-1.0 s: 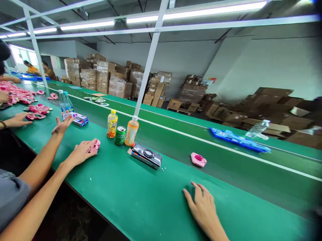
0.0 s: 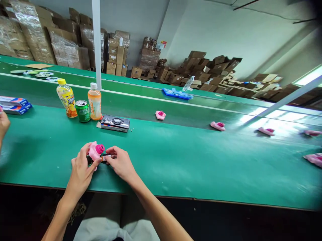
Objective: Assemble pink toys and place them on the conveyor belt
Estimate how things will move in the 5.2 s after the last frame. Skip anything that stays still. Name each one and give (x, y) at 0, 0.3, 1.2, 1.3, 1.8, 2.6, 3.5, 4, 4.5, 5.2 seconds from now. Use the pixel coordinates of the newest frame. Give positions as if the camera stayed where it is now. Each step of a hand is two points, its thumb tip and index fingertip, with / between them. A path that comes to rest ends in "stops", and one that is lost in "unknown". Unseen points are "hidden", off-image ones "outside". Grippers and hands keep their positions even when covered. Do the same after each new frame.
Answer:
pink toy camera: (96, 152) (104, 157) (120, 167) (121, 168) (108, 170) (103, 173) (104, 173) (111, 166) (114, 166) (113, 172)
yellow adhesive backing paper: hidden hidden hidden hidden hidden (101, 155) (100, 159) (158, 211) hidden hidden
left hand: (100, 156)/(93, 143) (110, 167)/(105, 147) (113, 156)/(110, 153) (113, 157)/(109, 156) (103, 156)/(101, 154) (100, 153)/(107, 148) (106, 154)/(108, 149) (101, 152)/(99, 149) (101, 157)/(100, 154) (114, 164)/(110, 153)
right hand: (106, 157)/(105, 153) (113, 146)/(109, 139) (126, 162)/(124, 149) (127, 153)/(126, 142) (106, 159)/(105, 159) (104, 153)/(99, 154) (102, 159)/(102, 161) (165, 205)/(162, 207) outside (113, 171)/(111, 169)

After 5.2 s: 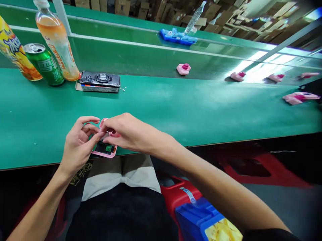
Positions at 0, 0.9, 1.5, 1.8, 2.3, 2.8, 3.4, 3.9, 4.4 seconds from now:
pink toy camera: (105, 143) (107, 138) (106, 138) (108, 136) (110, 136) (109, 136) (90, 119) (88, 101) (97, 109)
left hand: (106, 132)/(98, 120) (95, 139)/(100, 138) (97, 151)/(103, 142) (93, 152)/(100, 143) (96, 151)/(100, 146) (99, 151)/(100, 147) (72, 118)/(77, 105) (68, 95)/(88, 98) (82, 105)/(84, 95)
right hand: (106, 139)/(103, 138) (108, 150)/(103, 148) (106, 150)/(102, 145) (106, 152)/(99, 146) (118, 147)/(119, 145) (96, 107)/(109, 115) (90, 86)/(98, 94) (88, 111)/(108, 111) (102, 120)/(103, 115)

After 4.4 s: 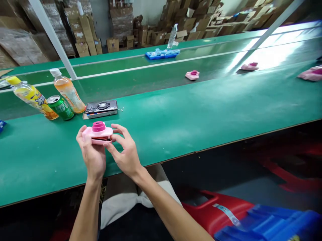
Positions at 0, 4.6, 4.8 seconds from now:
pink toy camera: (99, 134) (158, 71) (158, 71)
right hand: (103, 142)/(104, 138) (93, 132)/(94, 132) (92, 134)/(95, 137)

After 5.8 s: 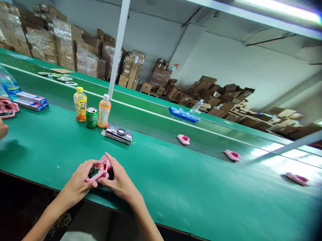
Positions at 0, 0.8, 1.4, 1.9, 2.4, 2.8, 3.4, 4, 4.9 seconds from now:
pink toy camera: (99, 170) (104, 166) (107, 174) (113, 175) (113, 178) (110, 181) (110, 180) (111, 182) (116, 177)
yellow adhesive backing paper: hidden (108, 183) hidden hidden hidden hidden (104, 163) (105, 167) outside
left hand: (95, 184)/(102, 165) (97, 166)/(104, 172) (105, 178)/(109, 166) (100, 169)/(108, 165) (100, 164)/(106, 165) (105, 163)/(104, 153) (106, 163)/(110, 158) (108, 164)/(112, 161) (111, 169)/(109, 165)
right hand: (96, 184)/(105, 153) (108, 183)/(110, 157) (114, 178)/(110, 153) (124, 178)/(120, 158) (104, 195)/(106, 161) (104, 166)/(105, 159) (108, 163)/(103, 161) (108, 162)/(106, 165) outside

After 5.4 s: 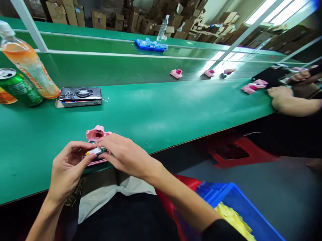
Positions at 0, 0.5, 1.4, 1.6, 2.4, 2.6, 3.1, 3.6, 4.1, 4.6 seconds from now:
pink toy camera: (98, 147) (93, 147) (97, 148) (97, 147) (97, 147) (94, 149) (74, 145) (56, 140) (69, 132) (79, 131)
left hand: (95, 153)/(88, 147) (88, 154)/(87, 141) (92, 163)/(94, 151) (91, 162)/(94, 151) (93, 161)/(93, 158) (92, 161)/(86, 152) (36, 145)/(48, 131) outside (42, 141)/(56, 125) (56, 135)/(66, 126)
right hand: (105, 153)/(99, 149) (96, 152)/(90, 147) (99, 158)/(96, 151) (102, 159)/(94, 155) (79, 117)/(97, 124) (75, 125)/(92, 126) (70, 134)/(62, 138) (62, 130)/(72, 131) (65, 142)/(69, 134) (78, 140)/(82, 134)

